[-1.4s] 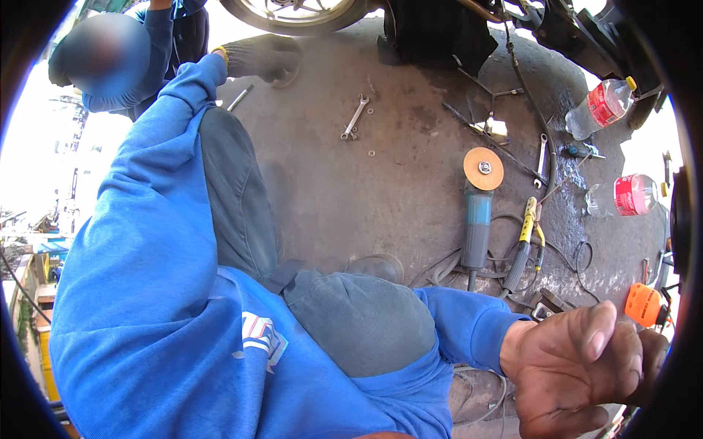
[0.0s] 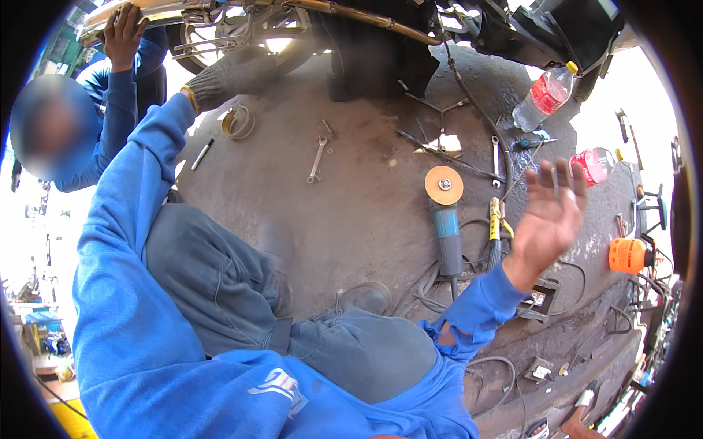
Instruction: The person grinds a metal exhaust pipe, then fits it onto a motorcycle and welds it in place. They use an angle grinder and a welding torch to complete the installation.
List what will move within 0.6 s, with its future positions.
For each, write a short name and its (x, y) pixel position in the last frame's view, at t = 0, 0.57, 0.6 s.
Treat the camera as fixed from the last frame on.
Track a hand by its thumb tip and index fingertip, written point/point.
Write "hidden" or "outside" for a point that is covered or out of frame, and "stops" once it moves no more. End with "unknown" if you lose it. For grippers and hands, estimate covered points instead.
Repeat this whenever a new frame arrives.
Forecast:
long bronze-colored metal exhaust pipe: (341, 11) (320, 3) (322, 2)
left hand: (271, 76)/(273, 59) (340, 34)/(338, 15) (342, 33)/(339, 14)
right hand: (571, 195)/(578, 163) (571, 179)/(573, 176) (580, 176)/(583, 172)

